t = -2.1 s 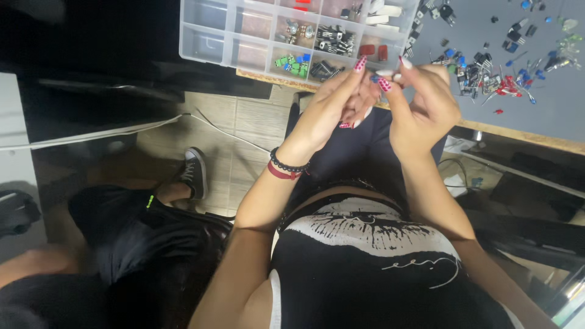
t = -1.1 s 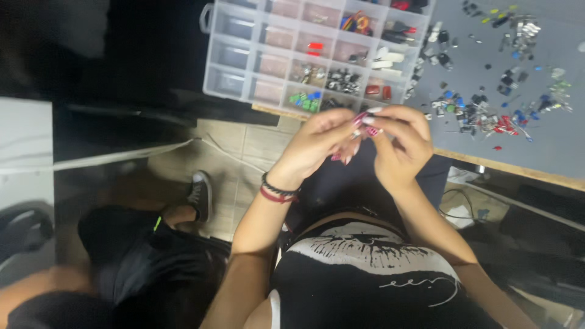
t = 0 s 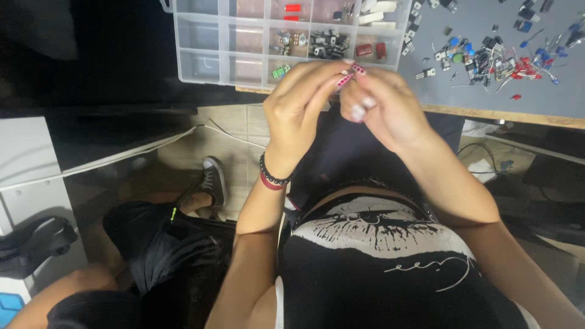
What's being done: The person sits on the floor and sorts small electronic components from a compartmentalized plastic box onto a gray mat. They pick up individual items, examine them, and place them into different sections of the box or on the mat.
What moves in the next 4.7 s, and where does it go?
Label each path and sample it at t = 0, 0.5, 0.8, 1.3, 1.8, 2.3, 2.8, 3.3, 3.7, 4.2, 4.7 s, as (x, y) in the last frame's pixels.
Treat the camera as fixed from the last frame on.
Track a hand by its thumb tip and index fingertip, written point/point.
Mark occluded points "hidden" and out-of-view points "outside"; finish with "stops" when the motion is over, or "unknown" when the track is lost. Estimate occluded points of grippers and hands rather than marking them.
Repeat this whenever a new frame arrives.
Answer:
small blue component: (348, 74) (346, 83) (344, 88) (337, 93) (324, 87) (320, 93) (318, 87) (321, 90) (331, 101) (330, 89) (345, 85)
left hand: (336, 77)/(345, 66) (326, 74)/(335, 65) (330, 80)/(336, 84) (327, 86)/(328, 110) (314, 81)/(317, 108) (310, 84)/(315, 87) (308, 78)/(311, 110) (314, 83)/(312, 111) (327, 101)/(323, 95) (323, 81)/(322, 108) (331, 80)/(336, 80)
right hand: (357, 75)/(372, 105) (353, 80)/(354, 75) (346, 88)/(357, 75) (347, 96)/(350, 84) (334, 85)/(340, 80) (331, 97)/(327, 95) (336, 100)/(344, 75) (347, 89)/(341, 78) (341, 96)/(358, 115) (351, 87)/(346, 80) (356, 92)/(361, 111)

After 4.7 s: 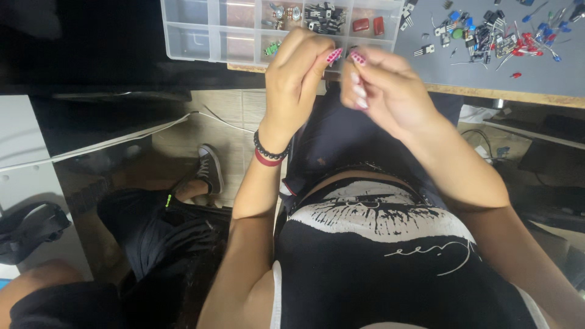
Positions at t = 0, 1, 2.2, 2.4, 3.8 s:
left hand: (327, 50)/(333, 51) (326, 61)/(329, 51) (358, 96)/(357, 108) (362, 92)/(363, 103) outside
right hand: (354, 65)/(359, 85) (357, 78)/(332, 87) (375, 93)/(374, 110) (373, 91)/(372, 116) (450, 88)/(437, 108)

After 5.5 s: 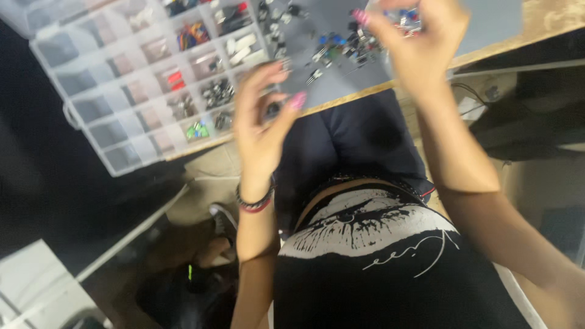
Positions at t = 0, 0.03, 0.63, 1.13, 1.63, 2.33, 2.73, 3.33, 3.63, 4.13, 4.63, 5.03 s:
small clear and silver component: hidden hidden (289, 77) (299, 87) (308, 91) (258, 110) (287, 116) (285, 104) (284, 98) (283, 89) (282, 85) (281, 81)
left hand: (297, 98)/(281, 73) (303, 99)/(287, 71) (296, 110)/(276, 79) (299, 111)/(299, 90) (304, 114)/(308, 96) (246, 106)/(271, 115) (277, 110)/(298, 110) (302, 108)/(289, 88) (296, 100)/(294, 94) (274, 93)/(298, 87) (260, 95)/(285, 83) (263, 97)/(276, 82)

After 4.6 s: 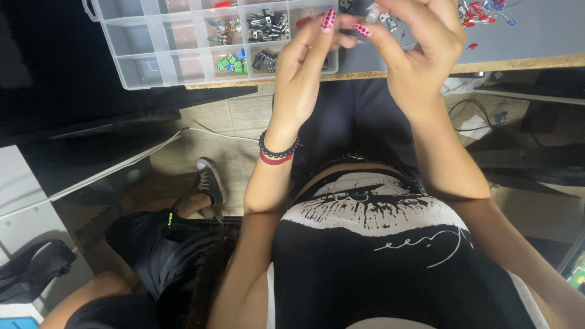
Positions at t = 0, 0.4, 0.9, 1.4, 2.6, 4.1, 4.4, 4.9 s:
small clear and silver component: (353, 22) (353, 17) (346, 21) (338, 25) hidden (336, 34) (342, 24) hidden
left hand: (329, 25)/(354, 22) (329, 29)/(346, 17) (354, 34)/(361, 6) (324, 21)/(341, 24) (320, 33)/(343, 21) (329, 26)/(340, 35) (327, 28)/(328, 15) (313, 39)/(317, 23)
right hand: (365, 20)/(378, 4) (360, 15)/(381, 16) outside/(369, 39) (357, 25)/(377, 32) outside/(381, 3) (331, 42)/(338, 29) (350, 24)/(348, 25) (329, 23)/(336, 47)

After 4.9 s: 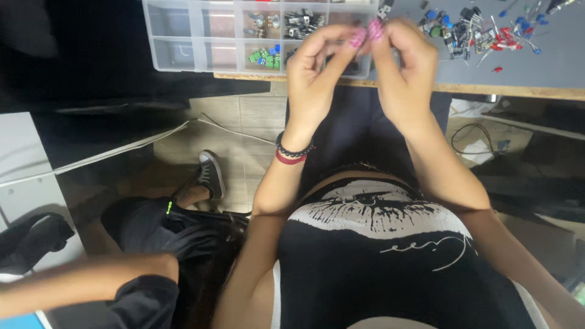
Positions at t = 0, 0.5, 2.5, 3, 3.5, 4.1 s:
left hand: (352, 46)/(358, 31) (339, 54)/(335, 70) outside (425, 14)/(429, 4) (407, 26)/(413, 12) (389, 46)/(394, 22)
right hand: (371, 33)/(372, 57) (327, 68)/(331, 49) unknown

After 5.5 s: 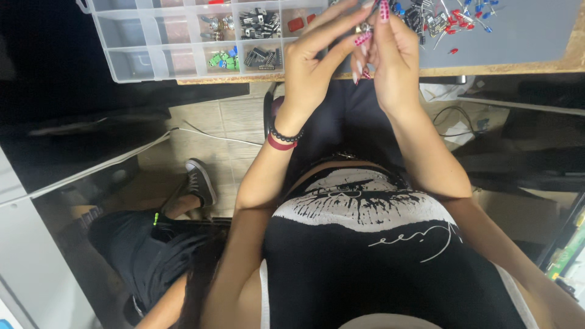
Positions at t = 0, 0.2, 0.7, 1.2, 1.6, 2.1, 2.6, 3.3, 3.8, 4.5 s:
round metal potentiometer: (363, 28) (349, 21) (346, 24) (352, 25) (363, 35) (363, 36) (368, 46) (367, 46) (365, 44) (363, 38)
left hand: (355, 37)/(364, 10) (349, 30)/(351, 2) (345, 33)/(342, 12) (351, 35)/(348, 13) (351, 39)/(355, 17) (358, 50)/(356, 20) (371, 58)/(367, 32) (367, 58)/(365, 31) (365, 60)/(361, 31) (360, 52)/(355, 26)
right hand: (380, 18)/(361, 38) (380, 24)/(369, 20) (348, 46)/(356, 21) (356, 44)/(358, 26) (367, 38)/(366, 30) (391, 39)/(373, 42) (384, 40)/(370, 49) (399, 41)/(373, 48) (397, 50)/(368, 48) (376, 43)/(366, 41)

